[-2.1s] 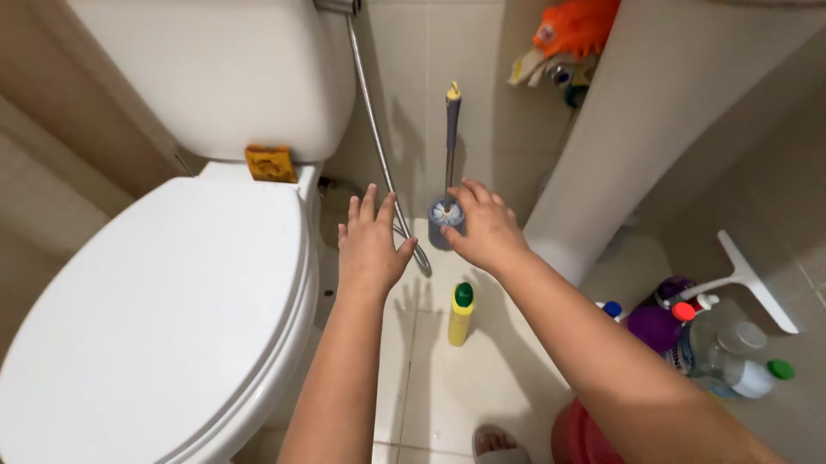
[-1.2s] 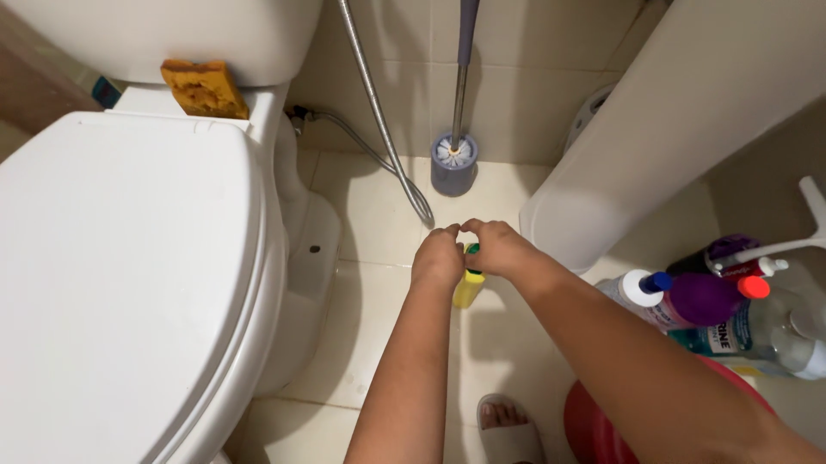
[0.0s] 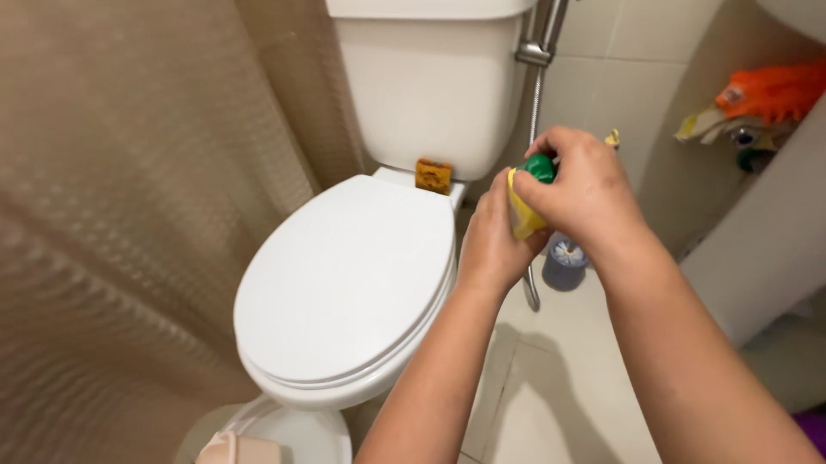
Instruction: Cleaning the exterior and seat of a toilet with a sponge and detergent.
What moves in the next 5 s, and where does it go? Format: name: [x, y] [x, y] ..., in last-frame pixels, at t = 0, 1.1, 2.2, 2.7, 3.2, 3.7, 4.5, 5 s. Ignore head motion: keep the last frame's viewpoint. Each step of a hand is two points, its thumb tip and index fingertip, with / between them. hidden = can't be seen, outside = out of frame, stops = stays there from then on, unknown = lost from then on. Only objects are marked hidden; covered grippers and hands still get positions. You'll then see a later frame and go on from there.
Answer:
yellow detergent bottle with green cap: [527, 206] [373, 239] [342, 113] [325, 82] [262, 124] [339, 91] [339, 77] [345, 156]
left hand: [550, 229]/[511, 168] [417, 203]/[350, 194] [278, 282]/[265, 248] [236, 278]/[215, 245] [207, 276]/[186, 242] [199, 280]/[181, 244] [204, 280]/[189, 241] [220, 278]/[203, 240]
right hand: [518, 177]/[539, 159] [406, 284]/[396, 187] [353, 182]/[334, 164] [317, 121]/[319, 113] [262, 173]/[259, 170] [343, 143]/[342, 140] [336, 130]/[328, 124] [384, 180]/[367, 137]

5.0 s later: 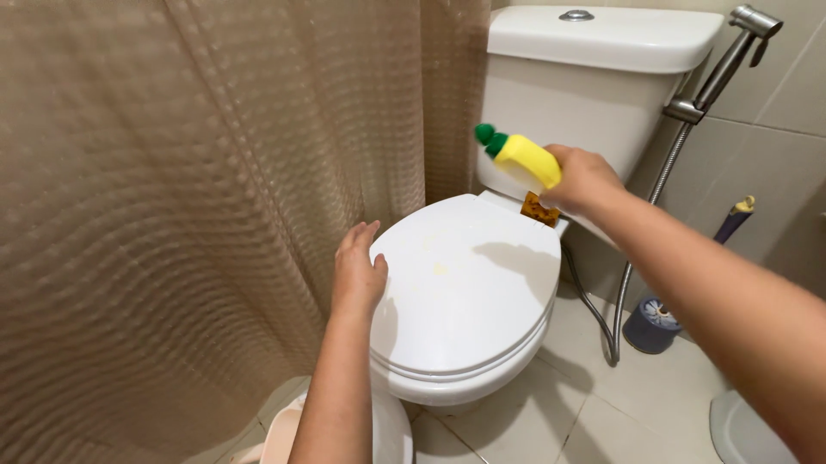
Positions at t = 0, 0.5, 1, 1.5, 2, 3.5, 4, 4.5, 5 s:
yellow detergent bottle with green cap: [542, 174] [650, 231] [665, 266] [622, 325] hidden [623, 334] [609, 338] [592, 343] [592, 343]
left hand: [379, 256]/[374, 221] [426, 255]/[419, 225] [546, 249]/[537, 219] [585, 265]/[581, 237] [637, 319]/[655, 297] [625, 343]/[628, 317] [632, 341]/[641, 307] [584, 234]/[586, 210] [486, 222]/[489, 203]
right hand: [547, 204]/[537, 163] [629, 227]/[656, 206] [652, 258]/[681, 246] [611, 319]/[637, 310] [621, 325]/[628, 314] [622, 336]/[631, 324] [650, 319]/[638, 324] [581, 240]/[581, 221] [535, 210]/[539, 201]

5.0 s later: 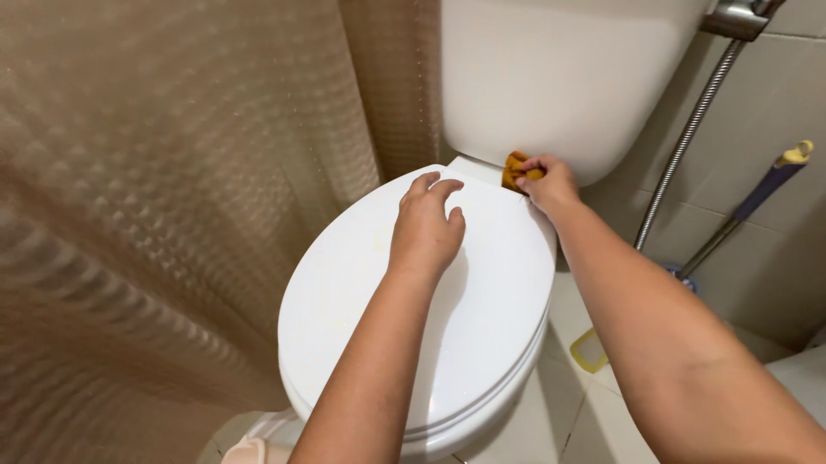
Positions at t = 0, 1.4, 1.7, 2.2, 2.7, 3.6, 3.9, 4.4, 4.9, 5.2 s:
orange sponge: [520, 171] [502, 142] [475, 200] [400, 243] [450, 233] [416, 283] [395, 233] [453, 214] [363, 281] [455, 197]
left hand: [456, 212]/[458, 185] [349, 229]/[347, 208] [319, 298]/[315, 273] [333, 326]/[312, 300] [339, 332]/[315, 307] [335, 334]/[331, 301] [331, 336]/[323, 302] [333, 324]/[318, 287] [328, 321]/[312, 287] [326, 325]/[315, 293]
right hand: [519, 180]/[524, 169] [486, 136]/[510, 142] [466, 207]/[479, 187] [404, 244]/[402, 231] [446, 249]/[443, 219] [407, 308]/[397, 284] [387, 249]/[383, 229] [448, 224]/[451, 207] [375, 290]/[353, 281] [445, 207]/[449, 186]

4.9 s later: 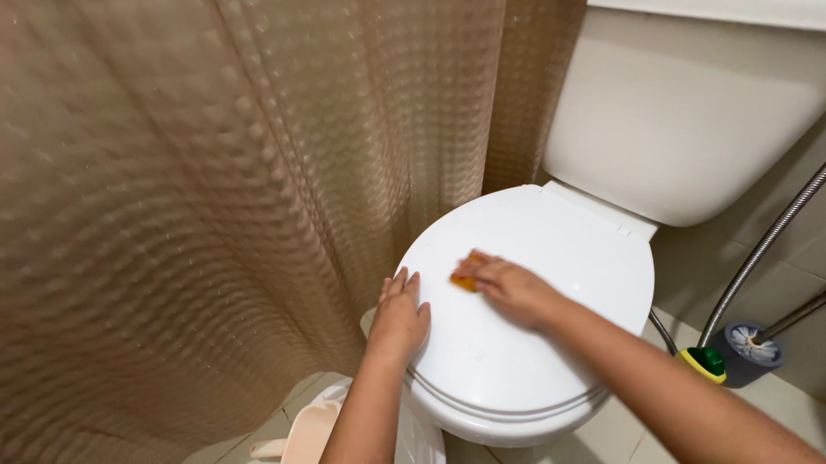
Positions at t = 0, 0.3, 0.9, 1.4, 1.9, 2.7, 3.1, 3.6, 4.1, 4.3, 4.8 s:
orange sponge: [469, 275] [559, 212] [538, 265] [475, 317] [540, 256] [479, 249] [522, 234] [475, 262] [591, 271] [509, 322] [559, 307]
left hand: [425, 306]/[414, 274] [423, 309]/[414, 279] [426, 312]/[416, 278] [430, 317]/[420, 282] [441, 317]/[428, 288] [437, 315]/[419, 285] [436, 303]/[415, 271] [433, 305]/[411, 276] [429, 331]/[413, 300] [454, 355]/[439, 314] [480, 380]/[472, 330]
right hand: [479, 284]/[456, 273] [548, 220]/[553, 201] [539, 281]/[521, 258] [483, 341]/[463, 308] [514, 274]/[528, 243] [460, 276]/[463, 244] [515, 250]/[516, 232] [452, 292]/[458, 254] [558, 283]/[578, 249] [507, 350]/[507, 301] [531, 343]/[538, 294]

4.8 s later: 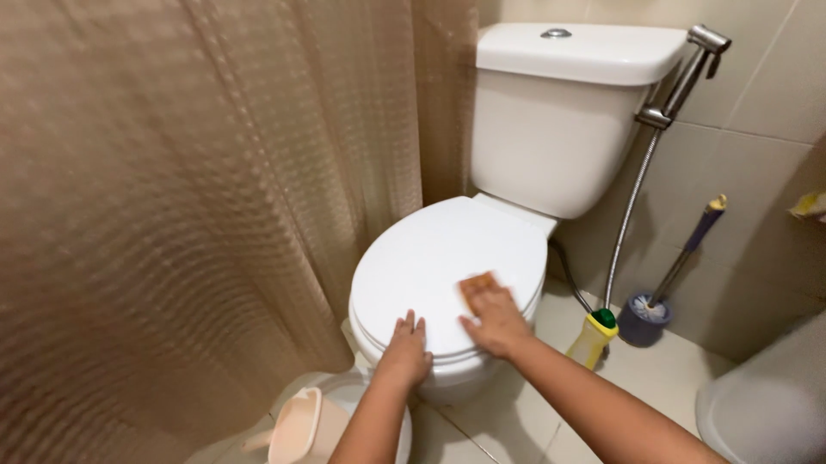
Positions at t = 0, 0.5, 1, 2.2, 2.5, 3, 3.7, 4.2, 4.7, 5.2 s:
orange sponge: [478, 289] [514, 281] [492, 286] [415, 300] [497, 263] [391, 282] [517, 227] [396, 236] [397, 267] [409, 289]
left hand: [428, 355]/[419, 318] [435, 352]/[423, 316] [437, 354]/[421, 315] [419, 352]/[386, 310] [416, 342]/[386, 307] [409, 339]/[380, 303] [405, 309]/[382, 287] [395, 295]/[366, 279] [397, 299]/[366, 278] [383, 305]/[370, 284]
right hand: [460, 318]/[463, 282] [491, 291]/[502, 263] [481, 301]/[477, 274] [413, 322]/[406, 293] [489, 274]/[493, 251] [389, 302]/[387, 280] [501, 234]/[512, 216] [395, 247]/[388, 236] [401, 282]/[385, 267] [408, 307]/[399, 285]

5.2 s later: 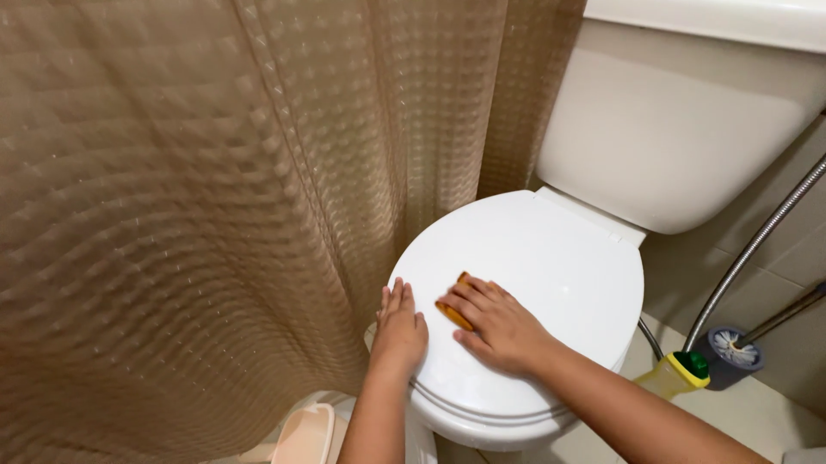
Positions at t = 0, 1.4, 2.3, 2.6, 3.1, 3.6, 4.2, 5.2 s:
orange sponge: [458, 303] [587, 238] [488, 255] [483, 256] [480, 264] [447, 350] [418, 424] outside
white plastic basin: [348, 434] [348, 434] [348, 434] outside outside outside outside outside
pale pink water dipper: [307, 437] [307, 437] [320, 446] [325, 457] [332, 446] [319, 462] [329, 453] outside
left hand: [419, 314]/[404, 284] [443, 332]/[418, 294] outside outside/[369, 458] [369, 463]/[363, 424] outside/[308, 458] outside outside
right hand: [456, 327]/[446, 296] [560, 247]/[573, 227] [480, 273]/[478, 249] [475, 270]/[472, 246] [457, 287]/[460, 238] [400, 314]/[381, 308] [415, 426]/[416, 402] outside/[390, 453]

